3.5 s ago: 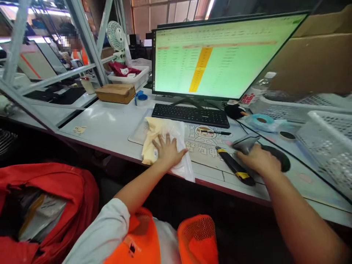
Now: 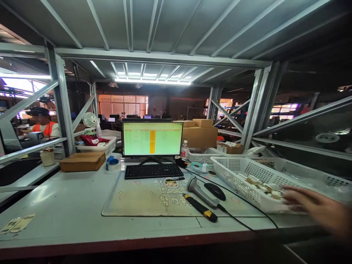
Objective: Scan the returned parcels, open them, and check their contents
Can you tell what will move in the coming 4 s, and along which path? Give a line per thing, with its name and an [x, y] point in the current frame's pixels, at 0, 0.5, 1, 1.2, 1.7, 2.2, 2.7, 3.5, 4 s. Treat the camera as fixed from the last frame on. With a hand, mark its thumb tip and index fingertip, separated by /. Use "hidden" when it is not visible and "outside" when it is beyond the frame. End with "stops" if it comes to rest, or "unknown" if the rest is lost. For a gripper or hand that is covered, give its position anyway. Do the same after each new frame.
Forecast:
grey barcode scanner: [200, 191] [196, 188] [195, 188] [194, 189] [174, 184] [180, 181] [185, 182] [195, 185] [195, 185]
white mailer with yellow stripe: hidden hidden [152, 207] [152, 213] [151, 213] [152, 213] [152, 213] [153, 215] [152, 196]
black and yellow utility knife: [200, 208] [200, 208] [200, 208] [200, 208] [200, 208] [200, 208] [200, 208] [200, 208] [195, 194]

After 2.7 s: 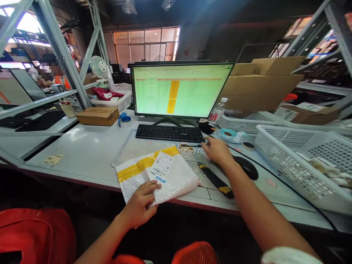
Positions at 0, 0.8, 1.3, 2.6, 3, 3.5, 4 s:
grey barcode scanner: [210, 159] [226, 170] stops
white mailer with yellow stripe: [158, 177] [159, 178] [160, 162] [144, 173] [141, 175] stops
black and yellow utility knife: [216, 180] [216, 180] [218, 168] [176, 153] [211, 181] stops
left hand: [154, 205]/[152, 210] [153, 212]/[161, 201] [122, 152]/[121, 150] [155, 172]/[157, 172] [157, 172]/[157, 168] [158, 169]/[156, 169] [163, 167]/[154, 174]
right hand: [202, 145]/[204, 141] [183, 138]/[186, 137] [218, 171]/[214, 163] [172, 157]/[167, 149] [151, 153]/[145, 150] [151, 153]/[144, 152] [148, 154]/[145, 154]

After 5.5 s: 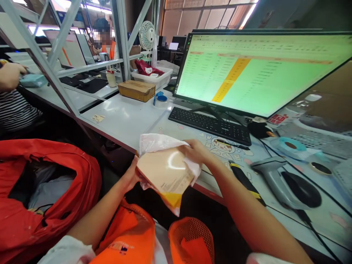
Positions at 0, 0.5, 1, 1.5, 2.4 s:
grey barcode scanner: [277, 180] [277, 180] [277, 180] [277, 180] [273, 160]
white mailer with yellow stripe: [169, 158] [219, 196] hidden hidden hidden
flat beige box: [165, 171] [190, 217] [166, 142] [191, 146] [187, 138]
left hand: [138, 157]/[150, 160] [168, 225]/[175, 210] [143, 154]/[145, 152] [173, 154]/[170, 150] [171, 146]/[168, 144]
right hand: [181, 145]/[182, 151] [271, 192]/[272, 210] unknown

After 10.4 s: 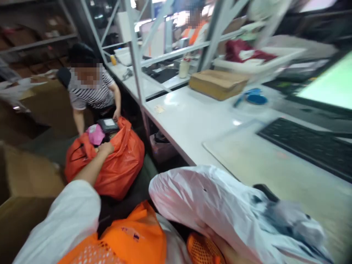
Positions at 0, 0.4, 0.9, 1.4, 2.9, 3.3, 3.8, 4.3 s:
pale grey plastic mailer: [225, 209] [351, 241] [290, 204] [289, 208] [284, 209] [274, 177] [270, 181] [278, 187]
large orange sack: [107, 160] [132, 163] stops
left hand: [117, 137]/[115, 140] [252, 211]/[255, 171] [243, 214]/[293, 235] [245, 234]/[290, 249] [238, 227]/[290, 251] [226, 147]/[223, 137] [237, 142]/[236, 148] [253, 150]/[258, 146]
right hand: [211, 228]/[219, 208] outside unknown

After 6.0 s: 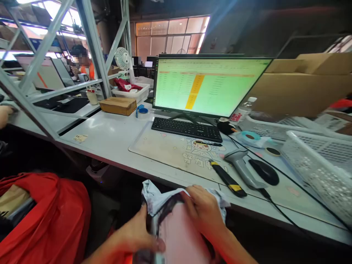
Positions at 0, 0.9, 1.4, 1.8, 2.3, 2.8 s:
grey barcode scanner: [244, 169] [244, 169] [240, 158] [222, 170] [239, 159] [248, 167]
white product box: [179, 236] [179, 168] [167, 130] [177, 131] [142, 136] [147, 140]
left hand: [161, 244]/[159, 198] [160, 175]/[156, 165] [164, 153]/[150, 144] [173, 152]/[158, 145] [144, 151]/[131, 148] [149, 157]/[133, 148]

